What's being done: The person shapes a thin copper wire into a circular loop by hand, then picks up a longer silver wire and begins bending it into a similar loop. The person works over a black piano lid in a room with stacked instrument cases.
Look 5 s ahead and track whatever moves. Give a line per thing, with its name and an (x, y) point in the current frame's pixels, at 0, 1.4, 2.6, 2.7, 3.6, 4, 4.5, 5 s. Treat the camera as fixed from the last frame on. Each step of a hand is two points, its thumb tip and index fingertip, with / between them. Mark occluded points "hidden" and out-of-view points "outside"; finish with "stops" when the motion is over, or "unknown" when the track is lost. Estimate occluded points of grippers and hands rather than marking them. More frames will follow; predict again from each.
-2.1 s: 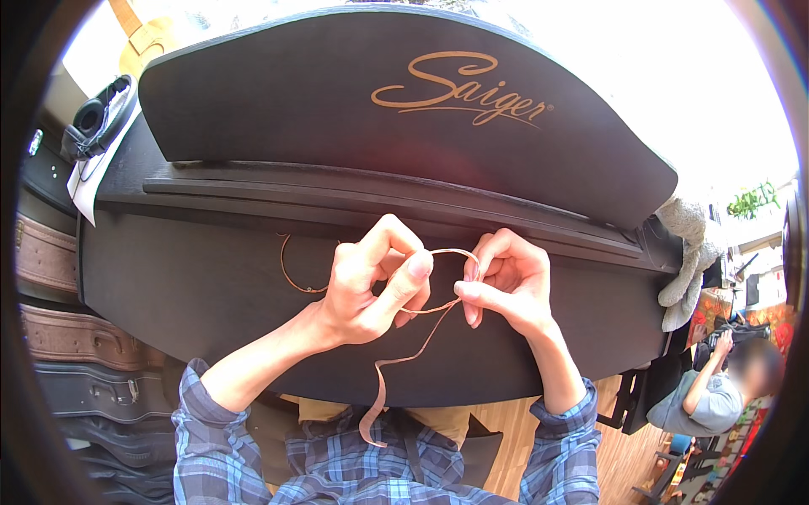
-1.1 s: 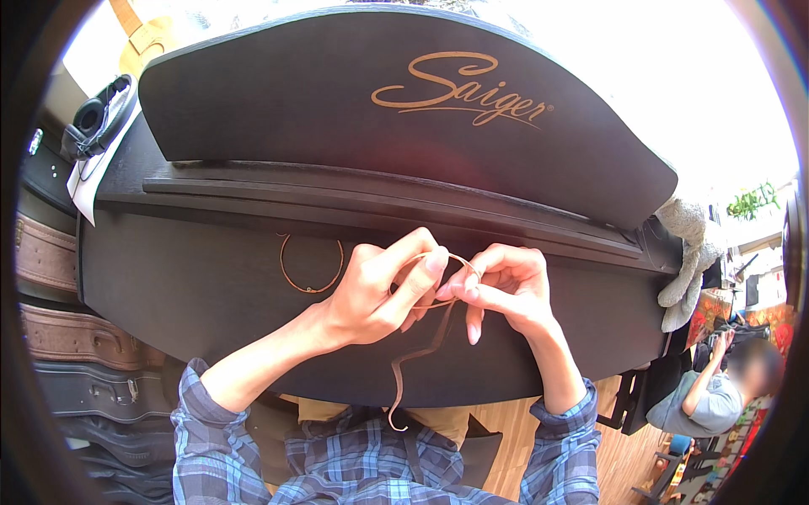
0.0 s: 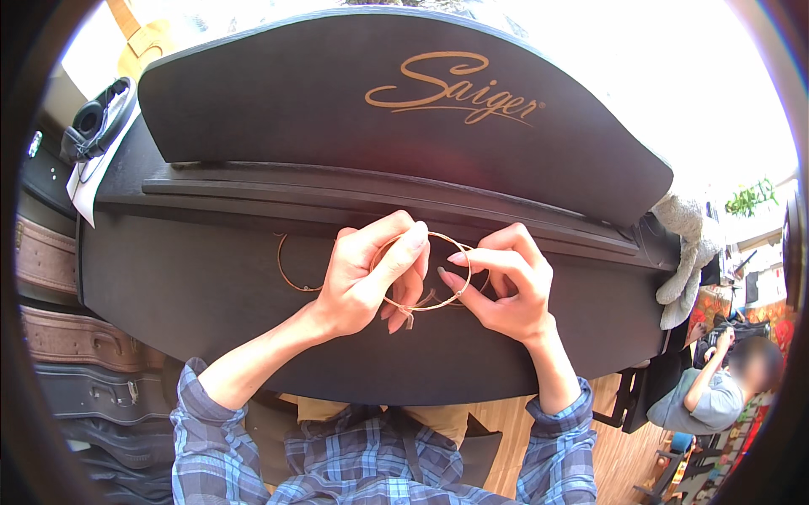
coiled copper guitar string: (422, 270) (405, 245) (413, 250) (419, 255) (446, 267) (460, 267) (455, 276) (435, 266)
left hand: (413, 233)/(414, 271) (367, 206)/(380, 240) (381, 224)/(379, 237) (388, 234)/(384, 246) (415, 254)/(394, 280) (437, 280)/(418, 291) (441, 288)/(420, 296) (420, 270)/(412, 292)
right hand: (454, 275)/(454, 253) (433, 292)/(453, 248) (491, 309)/(482, 311) (481, 336)/(471, 317) (466, 339)/(477, 303) (463, 287)/(502, 271) (453, 288)/(483, 255) (468, 279)/(449, 243)

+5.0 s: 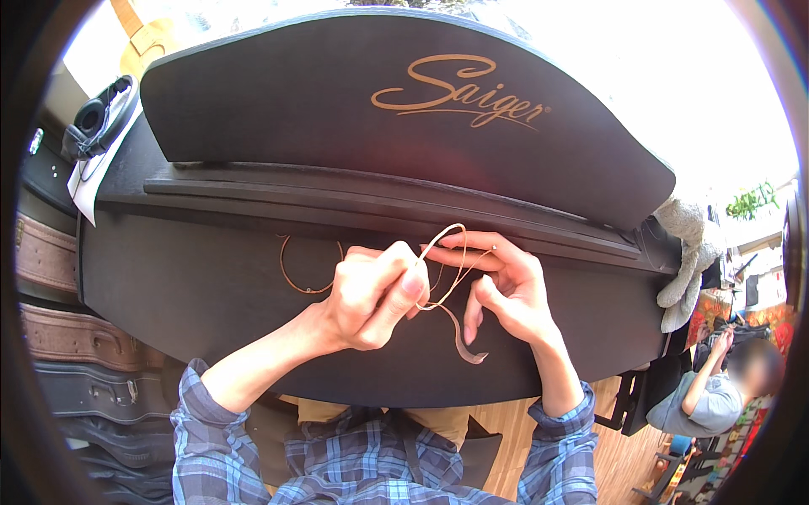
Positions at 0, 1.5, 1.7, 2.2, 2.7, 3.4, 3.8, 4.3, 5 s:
coiled copper guitar string: (439, 268) (411, 241) (429, 238) (426, 240) (440, 239) (442, 242) (443, 241) (386, 192) (418, 223)
left hand: (424, 272)/(415, 293) (351, 203)/(369, 244) (378, 211)/(385, 247) (373, 208)/(386, 246) (396, 212)/(402, 250) (402, 214)/(407, 252) (401, 213)/(409, 252) (327, 195)/(359, 217) (366, 218)/(386, 237)
right hand: (471, 281)/(452, 245) (457, 292)/(462, 279) (454, 287)/(483, 238) outside outside outside outside (514, 234)/(522, 239) (429, 283)/(421, 269)

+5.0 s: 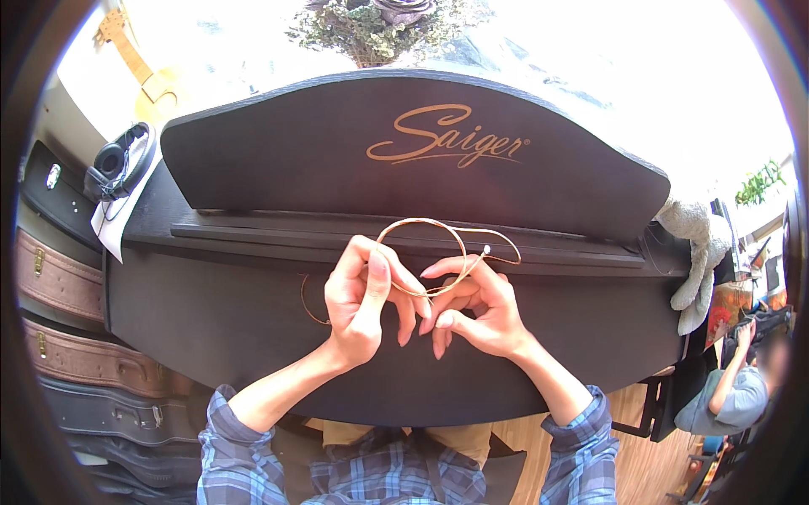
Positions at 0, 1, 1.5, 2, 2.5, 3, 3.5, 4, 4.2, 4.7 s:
coiled copper guitar string: (421, 258) (421, 240) (401, 232) (424, 257) (430, 279) (432, 285) (421, 272) (424, 279) stops
left hand: (372, 258)/(393, 273) (376, 248)/(394, 267) (353, 242)/(377, 262) (378, 255)/(390, 285) (380, 264)/(398, 288) (398, 265)/(422, 271) (381, 248)/(408, 267) (385, 257)/(409, 276) (393, 263)/(413, 278) (406, 265)/(425, 277)
right hand: (435, 311)/(427, 299) (434, 296)/(438, 294) (531, 279)/(490, 289) (476, 274)/(479, 233) (473, 280)/(472, 271) (462, 294)/(481, 286) (476, 281)/(476, 267) (471, 276)/(477, 265) (465, 278)/(469, 267) (465, 280)/(472, 266)

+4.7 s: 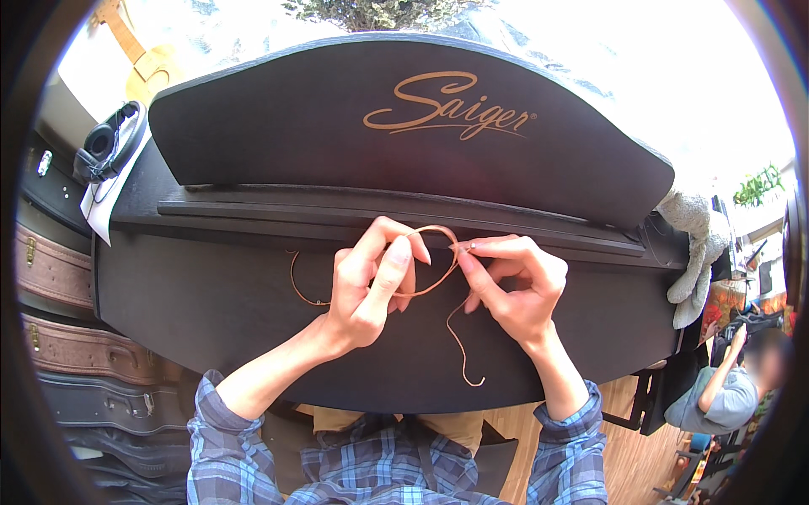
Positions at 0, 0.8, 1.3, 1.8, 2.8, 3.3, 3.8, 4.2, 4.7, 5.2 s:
coiled copper guitar string: (420, 261) (412, 274) (408, 271) (412, 274) (414, 282) (421, 290) (420, 298) (409, 272) (399, 250) (449, 248)
left hand: (403, 242)/(422, 256) (416, 243)/(430, 251) (412, 234)/(420, 248) (423, 248)/(425, 250) (426, 251)/(429, 255) (431, 262)/(440, 259) (427, 271)/(435, 271) (400, 237)/(417, 246) (359, 225)/(394, 232) (403, 240)/(435, 247)
right hand: (463, 261)/(472, 246) (454, 269)/(449, 252) (440, 283)/(441, 258) (441, 271)/(453, 262) (448, 270)/(452, 263) (459, 272)/(446, 278) (466, 284)/(449, 305) (471, 254)/(433, 261) (433, 296)/(436, 291) (468, 275)/(477, 268)

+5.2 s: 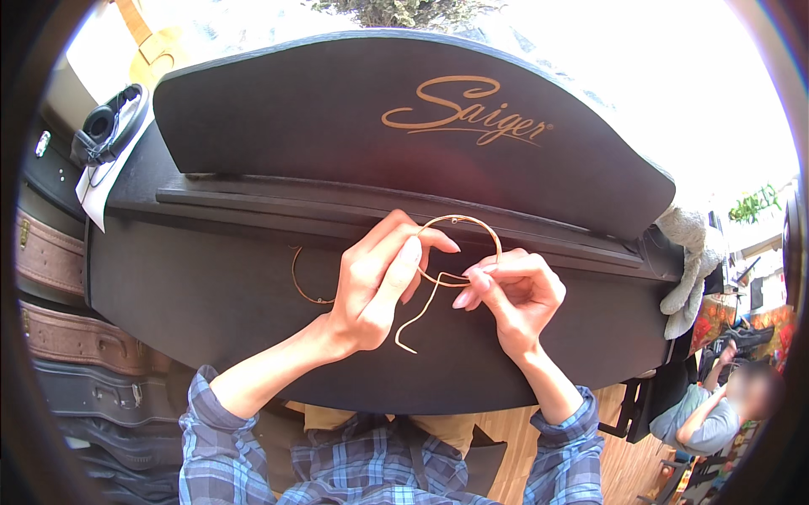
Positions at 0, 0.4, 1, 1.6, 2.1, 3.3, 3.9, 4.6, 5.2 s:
coiled copper guitar string: (458, 251) (477, 255) (477, 256) (463, 235) (469, 260) (454, 267) (426, 279) (426, 280) (428, 285)
left hand: (413, 242)/(444, 250) (430, 269)/(447, 264) (446, 262)/(441, 248) (433, 246)/(419, 248) (427, 253)/(425, 264) (437, 263)/(433, 246) (445, 259)/(440, 256) (437, 255)/(427, 261) (438, 261)/(426, 266)
right hand: (474, 279)/(483, 272) (475, 271)/(493, 273) (481, 264)/(512, 259) (470, 272)/(470, 259) (474, 307)/(481, 308) (489, 286)/(491, 288) (455, 287)/(459, 285) (446, 307)/(454, 293) (446, 312)/(460, 294)

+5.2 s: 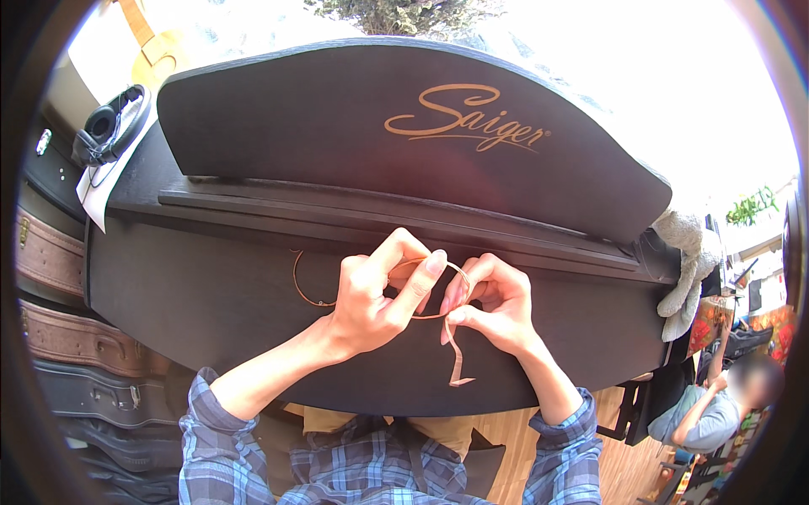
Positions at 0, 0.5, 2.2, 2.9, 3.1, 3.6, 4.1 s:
coiled copper guitar string: (429, 288) (443, 288) (455, 293) (462, 295) (461, 294) (452, 297) (435, 260)
left hand: (438, 264)/(426, 269) (443, 266)/(437, 271) (448, 269)/(439, 282) (453, 281)/(445, 288) (454, 278)/(447, 283) (440, 270)/(437, 279) (409, 228)/(408, 251)
right hand: (446, 315)/(460, 297) (451, 286)/(476, 281) (468, 298)/(495, 281) (471, 273)/(496, 282) (466, 277)/(496, 286) (450, 295)/(483, 290) (469, 286)/(484, 234)

